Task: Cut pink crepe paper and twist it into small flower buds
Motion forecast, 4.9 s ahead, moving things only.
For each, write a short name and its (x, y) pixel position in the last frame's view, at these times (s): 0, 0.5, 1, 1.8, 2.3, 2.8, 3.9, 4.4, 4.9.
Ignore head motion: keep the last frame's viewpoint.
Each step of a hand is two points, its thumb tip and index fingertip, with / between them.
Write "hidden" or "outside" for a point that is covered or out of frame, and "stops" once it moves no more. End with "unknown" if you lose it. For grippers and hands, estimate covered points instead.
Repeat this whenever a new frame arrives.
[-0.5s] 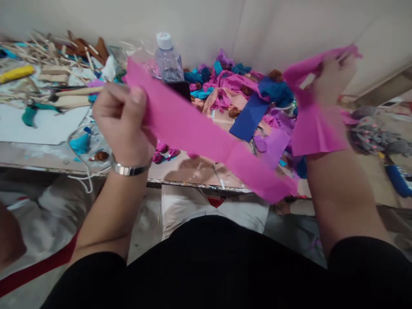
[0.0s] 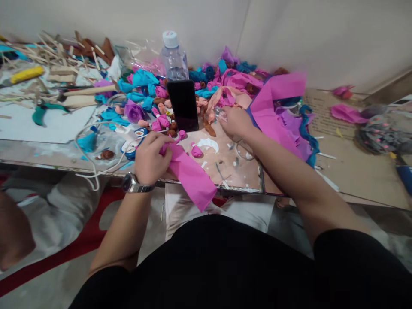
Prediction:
long pink crepe paper strip: (188, 174) (193, 177) (198, 177) (209, 178) (204, 163) (197, 156) (189, 154) (187, 160) (184, 160)
left hand: (168, 147)/(176, 142) (178, 149)/(186, 139) (179, 155)/(196, 150) (187, 185)/(193, 192) (160, 148)/(157, 146) (133, 147)/(131, 146) (117, 163)/(108, 148) (117, 159)/(115, 143) (134, 162)/(131, 147)
right hand: (221, 119)/(223, 112) (192, 130)/(197, 119) (188, 128)/(195, 124) (187, 125)/(192, 116) (218, 170)/(207, 174) (236, 156)/(228, 157) (247, 154)/(246, 151) (244, 168)/(235, 155) (246, 161)/(233, 149)

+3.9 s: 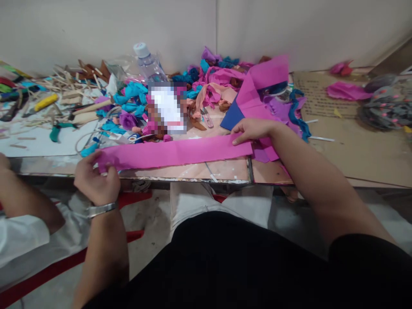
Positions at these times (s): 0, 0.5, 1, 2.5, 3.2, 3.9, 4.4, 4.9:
long pink crepe paper strip: (175, 153) (175, 158) (171, 158) (167, 161) (204, 165) (208, 150) (164, 149) (154, 152)
left hand: (113, 166)/(103, 154) (113, 163)/(110, 149) (126, 164)/(120, 150) (219, 167)/(216, 154) (203, 170)/(200, 171) (186, 126)/(198, 114) (115, 150)/(116, 127) (113, 163)/(108, 165)
right hand: (232, 147)/(233, 144) (230, 160)/(224, 150) (233, 154)/(220, 143) (226, 163)/(225, 156) unknown

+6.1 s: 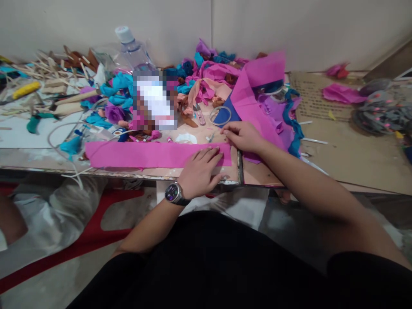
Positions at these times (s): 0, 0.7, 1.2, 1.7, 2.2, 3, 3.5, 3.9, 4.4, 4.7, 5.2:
long pink crepe paper strip: (158, 155) (159, 156) (159, 155) (158, 155) (151, 146) stops
left hand: (226, 174)/(223, 153) (231, 176)/(226, 152) (231, 176)/(227, 153) (229, 177)/(227, 151) (219, 151)/(221, 147) (217, 150)/(221, 143) (218, 149)/(218, 146) (218, 149)/(219, 146) stops
right hand: (224, 133)/(221, 135) (228, 147)/(222, 143) (229, 147)/(221, 143) (229, 150)/(221, 143) (226, 145)/(219, 137) (226, 144)/(217, 137) (225, 143)/(217, 137) (225, 144)/(216, 136) (223, 145)/(216, 137) (225, 142)/(216, 135) (228, 143)/(216, 137)

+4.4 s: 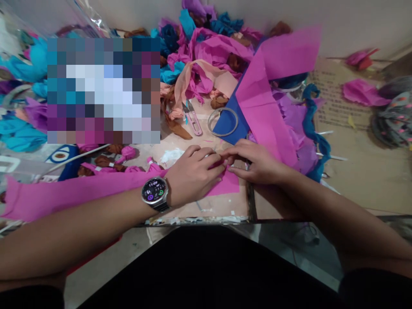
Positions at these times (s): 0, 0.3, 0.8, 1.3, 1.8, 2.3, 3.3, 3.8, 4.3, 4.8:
right hand: (228, 167)/(219, 157) (231, 165)/(220, 156) (235, 165)/(220, 160) (234, 164)/(221, 161) (234, 165)/(220, 162) (232, 165)/(221, 161) (235, 163)/(223, 163) (237, 164)/(225, 169) stops

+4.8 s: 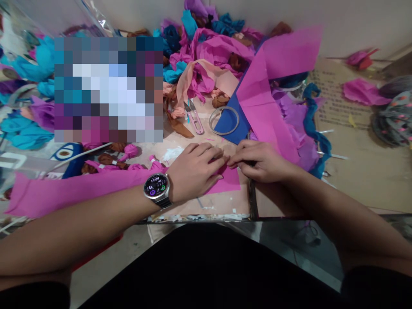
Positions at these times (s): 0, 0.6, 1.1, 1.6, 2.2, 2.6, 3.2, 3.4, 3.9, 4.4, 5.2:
right hand: (239, 162)/(228, 168) (239, 159)/(229, 161) (234, 158)/(228, 156) (230, 163)/(225, 157) (228, 160)/(225, 155) (227, 161)/(225, 156) (227, 161)/(224, 154) (227, 160)/(225, 155) (227, 160)/(226, 157) stops

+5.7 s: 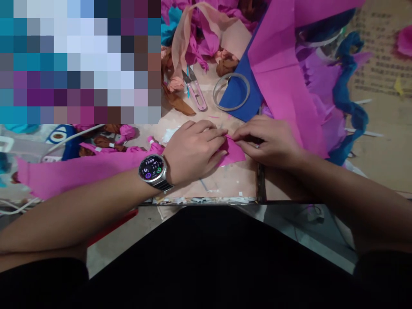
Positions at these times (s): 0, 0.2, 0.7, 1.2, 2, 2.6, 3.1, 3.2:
left hand: (223, 151)/(227, 143) (224, 151)/(228, 139) (223, 151)/(230, 137) (221, 152)/(232, 135) (224, 153)/(224, 134) (221, 154)/(228, 136) (221, 154)/(235, 136) (221, 154)/(234, 141)
right hand: (238, 139)/(231, 143) (238, 139)/(231, 143) (245, 141)/(231, 145) (247, 142)/(237, 149) (249, 141)/(238, 149) (246, 144)/(235, 151) stops

